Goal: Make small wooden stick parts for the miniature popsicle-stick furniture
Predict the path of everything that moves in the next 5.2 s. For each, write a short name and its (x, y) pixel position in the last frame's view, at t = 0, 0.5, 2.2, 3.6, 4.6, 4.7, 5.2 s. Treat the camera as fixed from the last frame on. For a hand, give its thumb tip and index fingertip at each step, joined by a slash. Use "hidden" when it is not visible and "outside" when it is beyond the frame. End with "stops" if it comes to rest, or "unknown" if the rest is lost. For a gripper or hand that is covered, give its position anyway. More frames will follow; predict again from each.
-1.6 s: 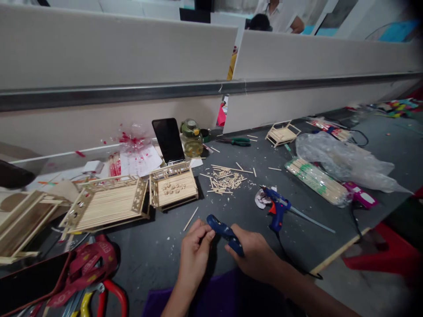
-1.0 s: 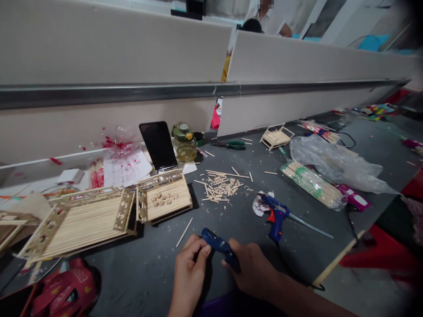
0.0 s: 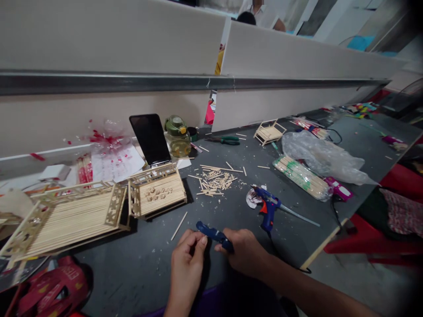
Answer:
blue hand cutter: (213, 234) (211, 233) (109, 254) (140, 241) (216, 227) (224, 231) (209, 246)
thin wooden stick: hidden hidden hidden hidden (182, 246) (179, 235) hidden
left hand: (207, 237)/(211, 245) (204, 236)/(207, 245) (109, 262)/(115, 258) (147, 244)/(158, 242) (195, 246)/(193, 231) (190, 240)/(186, 234) (193, 241)/(196, 239)
right hand: (218, 246)/(225, 245) (218, 247)/(223, 244) (175, 178)/(176, 170) (207, 224)/(203, 227) (222, 266)/(209, 236) (226, 271)/(212, 242) (227, 262)/(219, 239)

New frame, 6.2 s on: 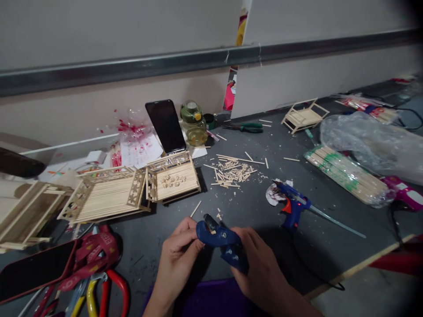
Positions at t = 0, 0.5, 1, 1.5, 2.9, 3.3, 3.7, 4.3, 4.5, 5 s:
blue hand cutter: (220, 239) (227, 242) (226, 236) (225, 236) (227, 233) (224, 231) (224, 230) (253, 224) (258, 227) (257, 231)
thin wooden stick: hidden (196, 249) (196, 243) (197, 237) hidden hidden hidden (212, 212) (214, 206) (219, 190)
left hand: (207, 237)/(210, 249) (214, 239)/(218, 251) (214, 234)/(216, 250) (213, 229)/(216, 243) (214, 233)/(217, 241) (213, 232)/(216, 238) (215, 232)/(217, 237) (207, 210)/(211, 211) (222, 198)/(225, 200) (219, 196)/(220, 199)
right hand: (239, 260)/(228, 236) (244, 264)/(237, 246) (244, 257)/(239, 242) (242, 259)/(239, 252) (232, 250)/(239, 248) (233, 250)/(236, 246) (233, 245)/(237, 245) (240, 242)/(237, 233) (243, 244)/(238, 233) (245, 251)/(239, 240)

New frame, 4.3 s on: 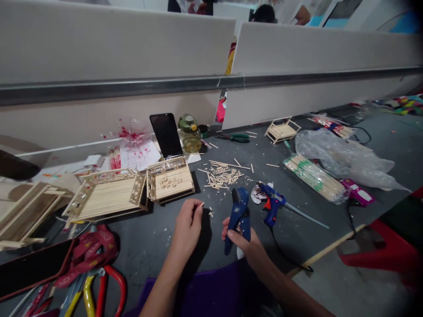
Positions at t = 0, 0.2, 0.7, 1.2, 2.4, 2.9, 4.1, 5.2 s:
blue hand cutter: (239, 216) (243, 219) (242, 222) (242, 222) (220, 227) (216, 229) (218, 233) (235, 217)
thin wooden stick: (205, 208) (207, 203) (211, 190) hidden hidden hidden hidden (197, 209)
left hand: (201, 206)/(205, 207) (214, 196)/(216, 198) (211, 195)/(212, 198) (205, 208)/(210, 209) (207, 220)/(207, 224) (208, 224)/(209, 239) (211, 226)/(213, 240) (198, 211)/(201, 211)
right hand: (228, 229)/(226, 225) (230, 231)/(226, 224) (232, 237)/(227, 230) (230, 237)/(226, 227) (235, 241)/(228, 224) (231, 244)/(225, 224) (229, 249)/(225, 242) (226, 235)/(222, 230)

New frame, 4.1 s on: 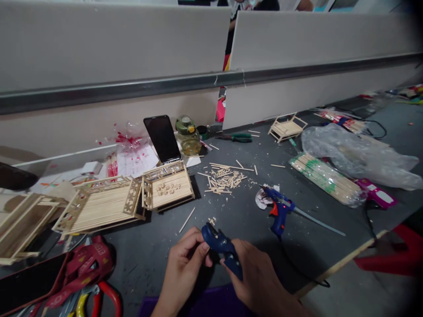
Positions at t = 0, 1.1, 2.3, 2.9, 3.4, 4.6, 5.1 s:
blue hand cutter: (220, 245) (238, 227) (236, 249) (249, 233) (248, 234) (239, 215) (230, 214)
left hand: (211, 241)/(214, 257) (197, 221)/(200, 221) (213, 163)/(211, 164) (207, 221)/(210, 224) (206, 221)/(212, 222) (214, 227)/(212, 227) (211, 235)/(212, 233)
right hand: (233, 263)/(228, 255) (228, 249)/(225, 242) (228, 266)/(221, 251) (237, 252)/(230, 240) (235, 254)/(230, 242) (225, 235)/(225, 228) (212, 230)/(214, 223)

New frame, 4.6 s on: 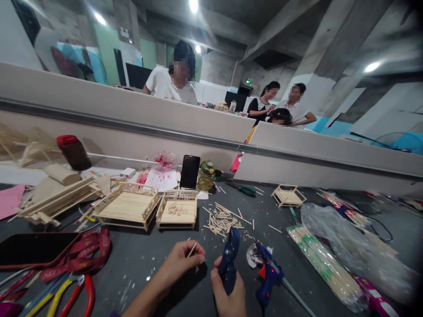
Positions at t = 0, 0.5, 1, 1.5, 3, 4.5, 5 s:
blue hand cutter: (230, 255) (223, 252) (229, 257) (229, 256) (232, 257) (234, 241) (213, 271)
right hand: (214, 269)/(215, 265) (203, 261)/(205, 256) (207, 262)/(209, 258) (207, 260)/(209, 259) (210, 260)/(211, 258) (235, 257)/(236, 240) (210, 288)/(215, 275)

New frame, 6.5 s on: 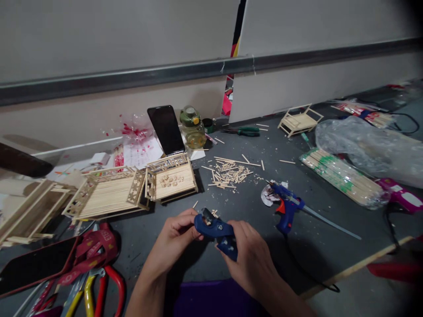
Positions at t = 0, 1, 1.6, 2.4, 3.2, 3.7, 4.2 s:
left hand: (207, 227)/(207, 238) (214, 231)/(211, 244) (210, 223)/(207, 235) (217, 230)/(211, 236) (215, 233)/(209, 237) (214, 231)/(209, 232) (211, 226)/(207, 230)
right hand: (226, 243)/(225, 227) (229, 252)/(231, 246) (225, 247)/(228, 245) (231, 246)/(233, 243) (233, 245)/(235, 243) (222, 242)/(232, 239) (224, 237)/(228, 236)

